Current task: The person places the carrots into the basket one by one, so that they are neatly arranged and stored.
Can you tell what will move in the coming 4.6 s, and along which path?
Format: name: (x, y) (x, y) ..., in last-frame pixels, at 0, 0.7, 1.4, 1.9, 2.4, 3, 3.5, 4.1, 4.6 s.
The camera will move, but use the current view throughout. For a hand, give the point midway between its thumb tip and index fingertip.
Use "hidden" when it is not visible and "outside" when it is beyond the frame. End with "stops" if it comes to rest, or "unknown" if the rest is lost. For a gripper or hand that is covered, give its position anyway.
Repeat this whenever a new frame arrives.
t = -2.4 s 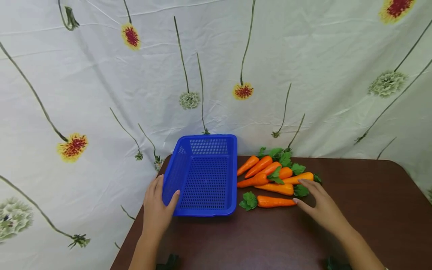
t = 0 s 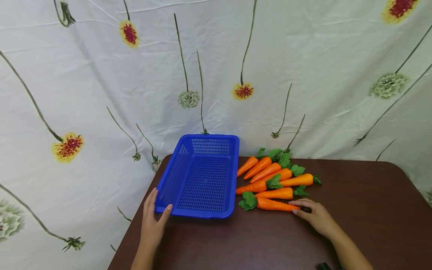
orange toy carrot with green leaves: (272, 205) (275, 196) (264, 189) (248, 193) (231, 191) (205, 192) (201, 191) (199, 207) (199, 207)
right hand: (281, 205) (284, 200) (275, 193) (259, 195) (242, 194) (217, 194) (212, 193) (210, 194) (224, 190)

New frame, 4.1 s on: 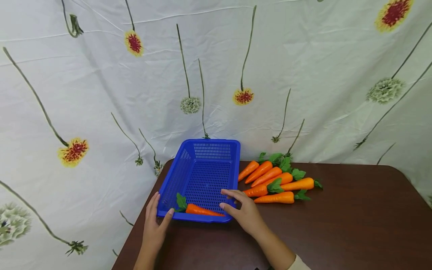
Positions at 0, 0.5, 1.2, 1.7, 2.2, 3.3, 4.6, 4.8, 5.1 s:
light orange toy carrot with green leaves: (279, 197) (279, 197) (279, 197) (279, 197) (278, 196) (277, 196) (273, 185) (271, 183) (263, 181)
right hand: (211, 197) (225, 193) (259, 183) (273, 183) (277, 188) (275, 196) (271, 188) (268, 186) (263, 185)

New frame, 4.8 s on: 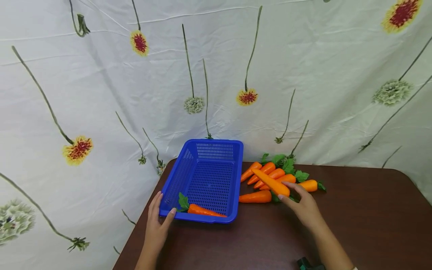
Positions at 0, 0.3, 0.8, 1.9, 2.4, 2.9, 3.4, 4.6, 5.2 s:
light orange toy carrot with green leaves: (274, 184) (266, 182) (252, 184) (217, 194) (206, 197) (200, 198) (203, 210) stops
right hand: (271, 187) (265, 186) (252, 186) (219, 196) (208, 198) (201, 199) (204, 197) (231, 186) (245, 184)

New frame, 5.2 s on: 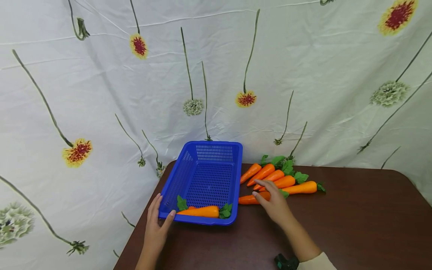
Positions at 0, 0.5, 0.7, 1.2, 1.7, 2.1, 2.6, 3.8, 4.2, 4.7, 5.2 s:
orange toy carrot with green leaves: (255, 199) (255, 199) (256, 198) (257, 198) (258, 198) (259, 196) (261, 190) (253, 185) (243, 187) (229, 188) (213, 194)
right hand: (245, 186) (250, 189) (252, 191) (253, 196) (253, 197) (254, 196) (257, 192) (250, 188) (241, 189) (227, 191) (212, 195)

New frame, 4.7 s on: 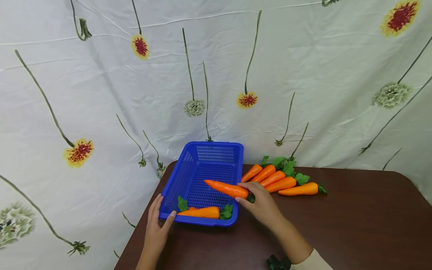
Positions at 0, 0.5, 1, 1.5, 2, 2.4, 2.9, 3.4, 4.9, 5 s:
orange toy carrot with green leaves: (229, 189) (214, 195) (202, 197) (199, 197) (204, 199) stops
right hand: (228, 192) (213, 196) (202, 197) (199, 197) (199, 194) (200, 195) (208, 191) (225, 185) (295, 173) (296, 174)

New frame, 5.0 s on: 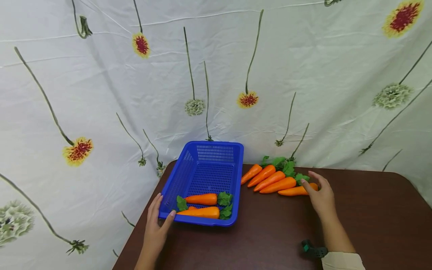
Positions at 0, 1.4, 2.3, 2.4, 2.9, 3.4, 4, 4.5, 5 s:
light orange toy carrot with green leaves: (299, 191) (305, 187) (306, 185) (306, 184) (298, 177) (282, 177) (259, 182) (234, 190) (210, 200)
right hand: (296, 175) (301, 189) (302, 188) (302, 187) (294, 182) (279, 181) (256, 186) (236, 192) (213, 200)

